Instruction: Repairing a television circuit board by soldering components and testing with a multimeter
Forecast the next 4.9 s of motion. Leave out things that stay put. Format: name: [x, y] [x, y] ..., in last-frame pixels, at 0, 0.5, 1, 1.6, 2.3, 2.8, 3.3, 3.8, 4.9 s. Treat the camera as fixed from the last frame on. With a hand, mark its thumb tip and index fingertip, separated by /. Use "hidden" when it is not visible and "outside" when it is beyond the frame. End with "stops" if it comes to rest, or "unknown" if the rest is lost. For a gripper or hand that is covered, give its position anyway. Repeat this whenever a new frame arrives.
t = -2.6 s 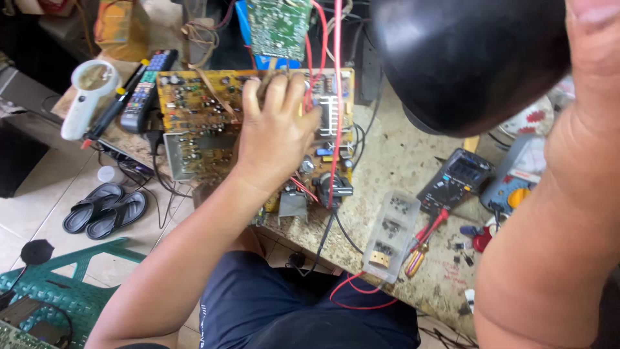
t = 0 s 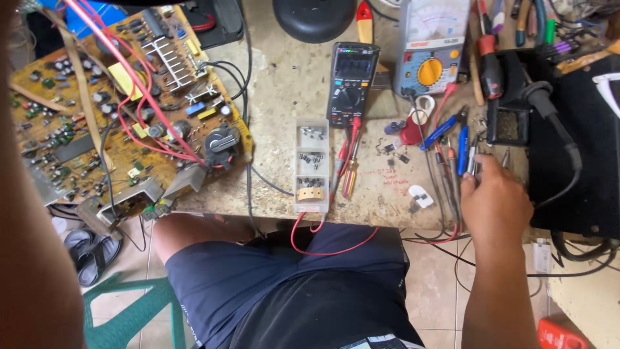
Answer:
black desk lamp: hidden hidden [240, 32] [289, 35] stops
metal tweezers: [478, 165] [479, 161] [461, 161] [401, 170] [383, 165] [336, 179] [332, 179] [332, 176] [323, 177]
right hand: [471, 178]/[477, 159] [478, 180]/[480, 162] [456, 164]/[473, 149] [412, 171]/[423, 154] [388, 169]/[399, 164] [334, 184]/[338, 181] [331, 183]/[335, 179] [330, 178]/[334, 176] [315, 177]/[317, 173]

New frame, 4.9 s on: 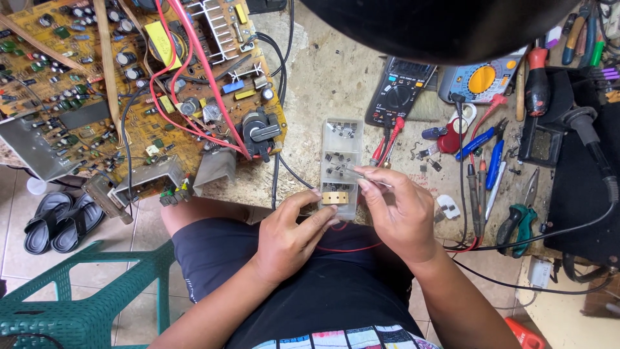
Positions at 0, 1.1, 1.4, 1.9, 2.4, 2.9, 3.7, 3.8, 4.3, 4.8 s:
metal tweezers: [372, 179] [369, 166] [370, 165] [370, 164] [369, 165] [370, 164] [378, 178] [382, 189] [364, 209] [358, 200]
right hand: [362, 179]/[366, 175] [368, 166]/[372, 161] [374, 167]/[379, 164] [370, 165]/[375, 161] [368, 164]/[373, 160] [371, 165]/[375, 159] [381, 180]/[386, 177] [382, 190]/[391, 189] [365, 220]/[365, 216] [372, 218]/[361, 212]

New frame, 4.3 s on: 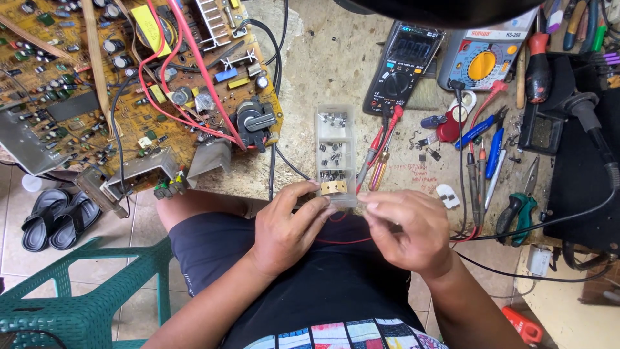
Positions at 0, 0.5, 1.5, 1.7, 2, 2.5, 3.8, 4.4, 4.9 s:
metal tweezers: [363, 199] [356, 190] [381, 190] [372, 168] [360, 168] [355, 164] [359, 159] [356, 157] [387, 151]
left hand: [330, 206]/[328, 200] [330, 207]/[328, 199] [329, 207]/[326, 204] [329, 208]/[329, 207] [329, 208]/[327, 207] [328, 208]/[327, 207] [328, 209]/[329, 202] [327, 209]/[327, 204] [334, 209]/[322, 188]
right hand: [365, 210]/[365, 206] [372, 208]/[360, 202] [383, 198]/[385, 193] [380, 180]/[382, 177] [370, 183]/[369, 181] [361, 169]/[362, 167] [368, 163]/[369, 157] [365, 161]/[365, 156] [398, 154]/[399, 148]

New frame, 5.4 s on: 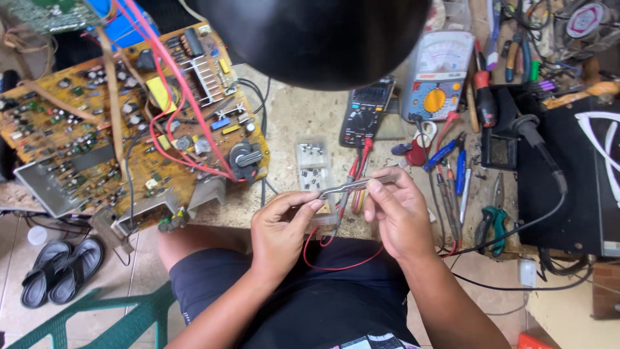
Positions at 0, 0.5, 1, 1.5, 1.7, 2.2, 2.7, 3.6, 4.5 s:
metal tweezers: [355, 184] [368, 196] [479, 188] [469, 200] stops
small black transistor: [321, 196] [333, 210] [315, 204] [347, 217] [335, 215] [331, 221] [324, 213] [287, 201] hidden
left hand: [319, 202]/[315, 195] [331, 217]/[330, 217] [308, 209]/[309, 201] [342, 218]/[349, 217] [330, 220]/[338, 218] [327, 226]/[325, 227] [321, 217]/[321, 219] [283, 201]/[286, 200] [287, 194]/[291, 192]
right hand: [372, 182]/[375, 174] [386, 195]/[387, 188] [479, 192]/[487, 197] [353, 228]/[351, 216] [344, 222]/[342, 219] [336, 221]/[329, 224] [394, 205]/[379, 199] [374, 209]/[371, 203] outside/[175, 342]

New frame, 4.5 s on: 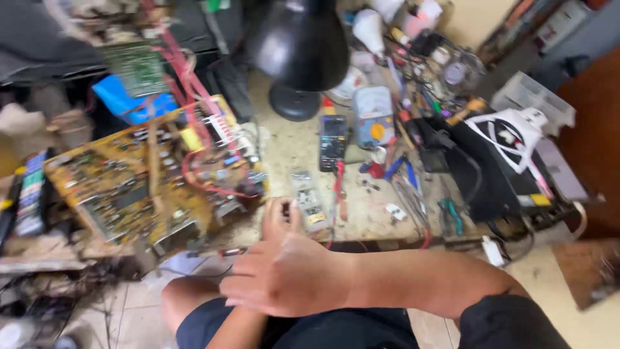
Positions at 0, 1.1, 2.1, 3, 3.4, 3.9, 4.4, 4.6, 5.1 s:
white magnifying glass: hidden outside [347, 206] [416, 171] [429, 170] [424, 173] stops
green-handled pliers: [449, 211] [449, 211] [449, 211] [449, 211] [449, 211] [457, 203] [485, 214] [531, 242] [419, 238]
small black transistor: hidden hidden [308, 193] [323, 199] [331, 202] [349, 211] [366, 205] [370, 206] [373, 209]
right hand: [222, 297]/[236, 287] outside [370, 211]/[370, 191] [425, 187]/[433, 169] [438, 186]/[446, 173] [472, 215]/[472, 210] [498, 231]/[505, 222] [541, 258]/[546, 258] [425, 250]/[419, 244]

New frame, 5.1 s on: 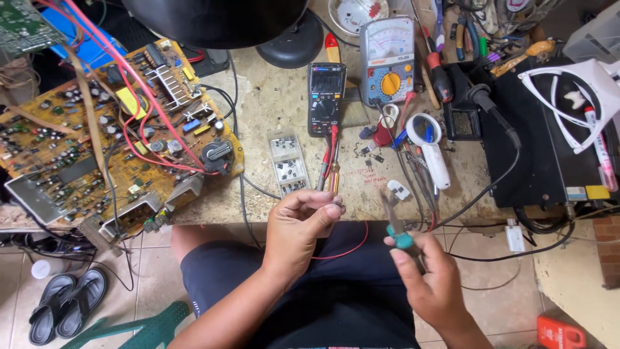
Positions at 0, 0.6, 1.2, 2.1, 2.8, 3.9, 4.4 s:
white magnifying glass: [429, 145] [429, 145] [429, 145] [429, 145] [429, 145] [436, 131] [440, 137]
green-handled pliers: [399, 236] [356, 231] [357, 236] [497, 254] [482, 192] stops
small black transistor: [339, 203] [319, 202] [319, 209] [366, 215] hidden hidden [368, 206]
left hand: [336, 208]/[330, 199] [320, 211]/[312, 201] [316, 215]/[317, 211] [362, 220]/[363, 218] [351, 206]/[349, 206] [362, 209]/[362, 206] [366, 210]/[362, 203]
right hand: [400, 255]/[396, 244] [357, 251]/[373, 252] [356, 254]/[368, 254] [485, 258]/[493, 254] [472, 211]/[483, 207] [443, 152]/[452, 140] [427, 178]/[431, 169]

